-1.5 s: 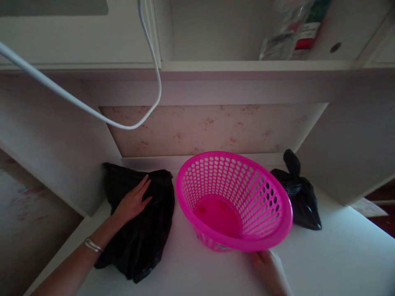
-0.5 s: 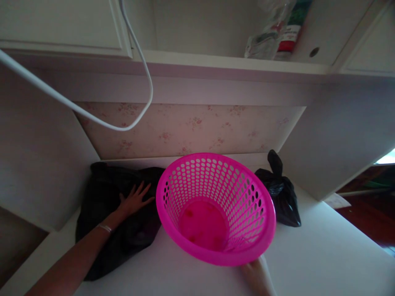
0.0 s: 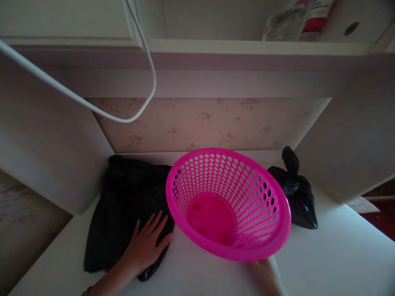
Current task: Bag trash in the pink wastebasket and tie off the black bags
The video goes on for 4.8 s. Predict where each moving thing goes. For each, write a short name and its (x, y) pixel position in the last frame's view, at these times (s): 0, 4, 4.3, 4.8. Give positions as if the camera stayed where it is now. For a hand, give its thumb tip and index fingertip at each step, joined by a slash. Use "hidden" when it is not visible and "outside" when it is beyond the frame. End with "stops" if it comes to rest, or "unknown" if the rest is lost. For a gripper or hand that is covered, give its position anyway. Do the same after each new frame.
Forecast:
pink plastic wastebasket: (222, 206) (215, 239) stops
black bag filled with trash: (297, 194) (212, 193) (212, 196) (217, 197)
left hand: (167, 231)/(166, 215) (159, 219)/(163, 216) (191, 200)/(195, 200) (205, 193)/(208, 197)
right hand: (245, 249)/(239, 251) (211, 177)/(213, 176) (209, 179)/(210, 176) (217, 192)/(209, 179)

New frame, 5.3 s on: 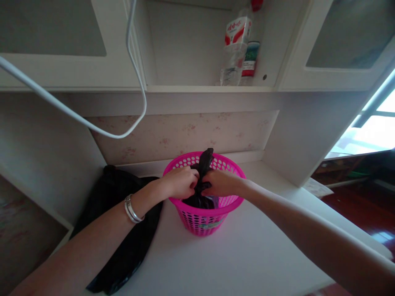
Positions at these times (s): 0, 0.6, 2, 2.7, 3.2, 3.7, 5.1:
black bag filled with trash: (201, 189) (191, 198) (191, 195) (191, 195) (196, 214) (194, 210) (195, 204)
left hand: (190, 190)/(191, 194) (179, 199)/(178, 195) (72, 162)/(64, 171) (149, 200)/(158, 199) (150, 265)/(151, 276) (147, 243)/(165, 213) (164, 166)/(165, 172)
right hand: (204, 193)/(202, 191) (218, 190)/(211, 192) (227, 176)/(227, 167) (240, 191)/(230, 193) (243, 240)/(240, 238) (240, 214)/(236, 204) unknown

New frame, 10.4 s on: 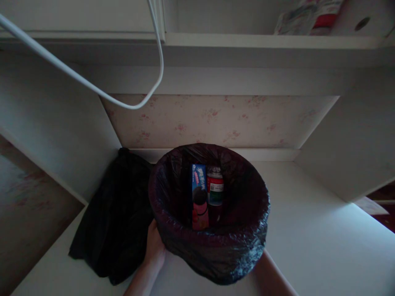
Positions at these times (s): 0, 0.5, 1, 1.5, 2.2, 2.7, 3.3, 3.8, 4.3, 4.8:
black bag filled with trash: (209, 211) (207, 207) (208, 193) (205, 187) (195, 174) (199, 172) (200, 172) (199, 173) (203, 174) (205, 165)
left hand: (170, 216)/(170, 214) (169, 215)/(165, 207) (161, 209)/(142, 182) (162, 176)/(159, 155) (152, 134)/(158, 133) (172, 126)/(172, 125) (143, 137)/(139, 135) (135, 166)/(144, 163) (121, 186)/(128, 184) (119, 126)/(122, 131)

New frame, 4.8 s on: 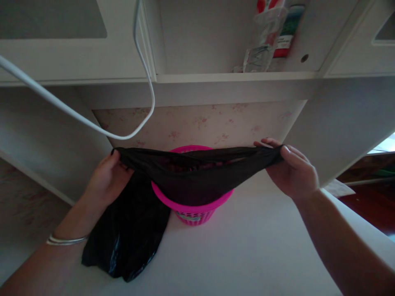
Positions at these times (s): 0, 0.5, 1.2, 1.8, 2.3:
black bag filled with trash: (196, 175) (192, 173) (190, 174) (187, 179) (190, 180)
left hand: (122, 148)/(124, 150) (131, 157)/(133, 155) (130, 173)/(138, 158) (171, 152)/(172, 150) (176, 164)/(175, 158)
right hand: (278, 145)/(268, 147) (254, 161)/(241, 148) (256, 168)/(240, 139) (193, 159)/(197, 149) (209, 185)/(208, 171)

